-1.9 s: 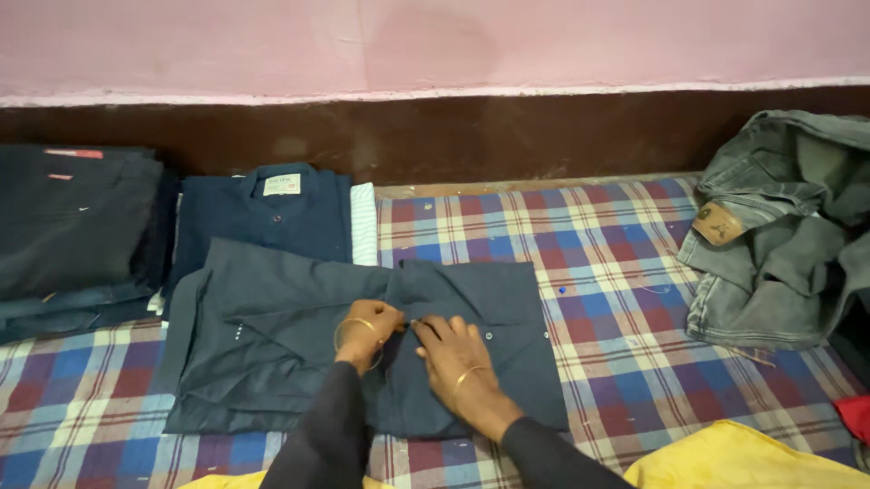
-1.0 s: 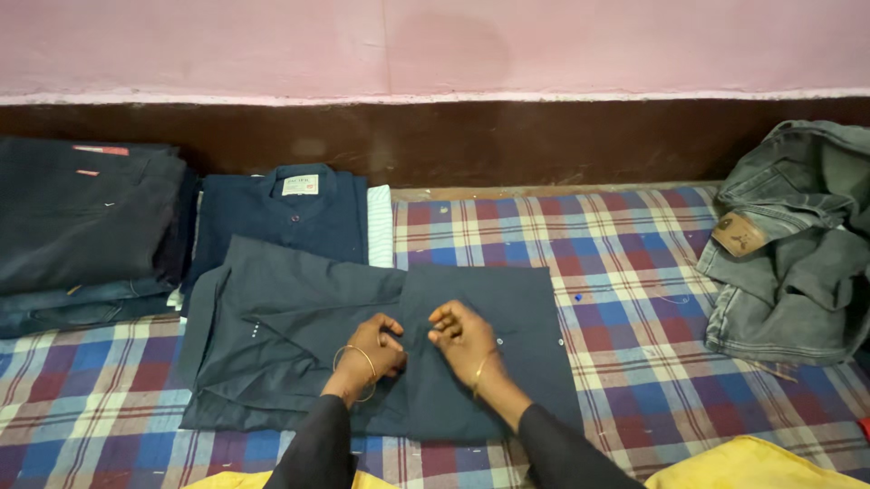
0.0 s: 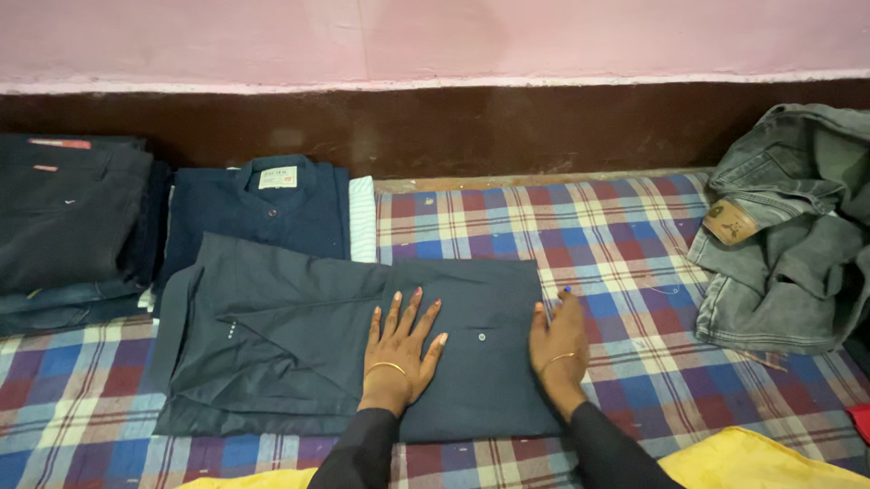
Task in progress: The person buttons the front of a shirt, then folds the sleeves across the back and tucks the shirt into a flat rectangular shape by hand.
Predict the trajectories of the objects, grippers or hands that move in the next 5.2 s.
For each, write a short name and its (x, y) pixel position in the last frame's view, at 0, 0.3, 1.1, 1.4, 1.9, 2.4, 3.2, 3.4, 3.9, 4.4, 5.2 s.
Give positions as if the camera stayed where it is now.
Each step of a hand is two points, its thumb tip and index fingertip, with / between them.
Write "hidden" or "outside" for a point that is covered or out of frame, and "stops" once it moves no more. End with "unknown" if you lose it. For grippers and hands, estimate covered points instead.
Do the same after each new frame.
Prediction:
dark grey collared button-up shirt: (359, 345) (359, 346) (562, 350) (495, 343) (472, 346) (470, 349) (464, 350) (464, 350) (464, 350) (474, 357) (470, 365)
left hand: (443, 339)/(436, 299) (437, 341)/(432, 303) (611, 342)/(597, 307) (466, 276)/(508, 273) (442, 314)/(433, 292) (429, 321)/(412, 271) (435, 309)/(428, 276) (428, 320)/(423, 285) (417, 335)/(409, 299) (412, 324)/(389, 322) (358, 303)/(379, 301)
right hand: (534, 302)/(556, 284) (521, 318)/(545, 328) (707, 302)/(716, 291) (530, 270)/(566, 233) (459, 327)/(470, 289) (502, 315)/(517, 279) (494, 329)/(502, 279) (500, 453)/(466, 387) (507, 460)/(494, 447) (373, 451)/(409, 363) (524, 292)/(529, 255)

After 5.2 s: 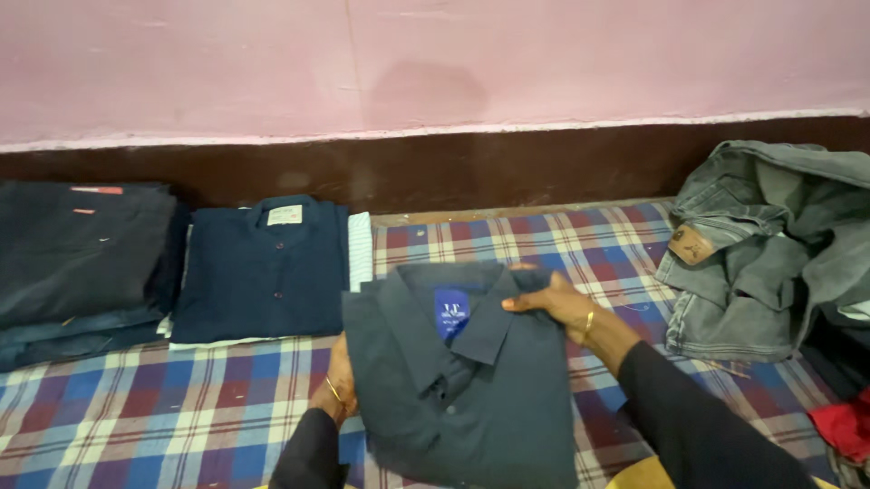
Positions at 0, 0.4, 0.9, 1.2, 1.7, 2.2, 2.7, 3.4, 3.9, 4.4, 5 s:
dark grey collared button-up shirt: (459, 374) (473, 356) (462, 336) (462, 340) (462, 340) (462, 340) (462, 340) (462, 340) (462, 340) (462, 340) (470, 346)
left hand: (354, 320)/(374, 318) (423, 343)/(409, 314) (442, 334)/(427, 297) (458, 343)/(426, 300) (461, 347)/(424, 301) (441, 346)/(434, 308) (444, 341)/(428, 304) (444, 344)/(431, 306) (437, 342)/(424, 304) (442, 345)/(426, 311) (415, 335)/(382, 311)
right hand: (508, 304)/(512, 269) (511, 299)/(521, 265) (469, 340)/(468, 300) (468, 346)/(456, 320) (466, 338)/(473, 320) (463, 365)/(454, 333) (500, 347)/(506, 310) (493, 350)/(500, 309) (494, 349)/(500, 310) (488, 356)/(486, 325) (528, 327)/(560, 298)

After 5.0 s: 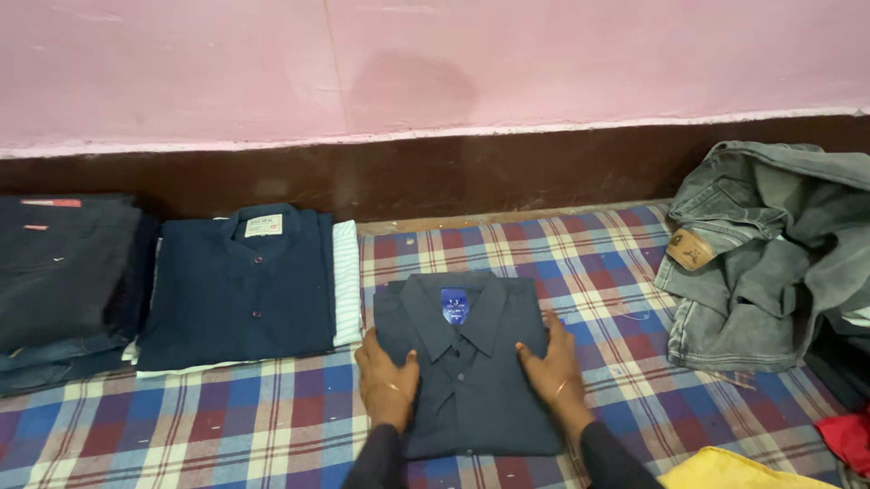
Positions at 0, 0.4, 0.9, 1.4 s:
dark grey collared button-up shirt: (465, 365) (433, 345) (257, 299) (255, 296)
left hand: (405, 352)/(370, 329) (380, 331)/(359, 266) (198, 302)/(172, 258) (257, 304)/(240, 273)
right hand: (523, 340)/(555, 308) (487, 345)/(499, 282) (327, 288)/(338, 245) (476, 295)/(488, 260)

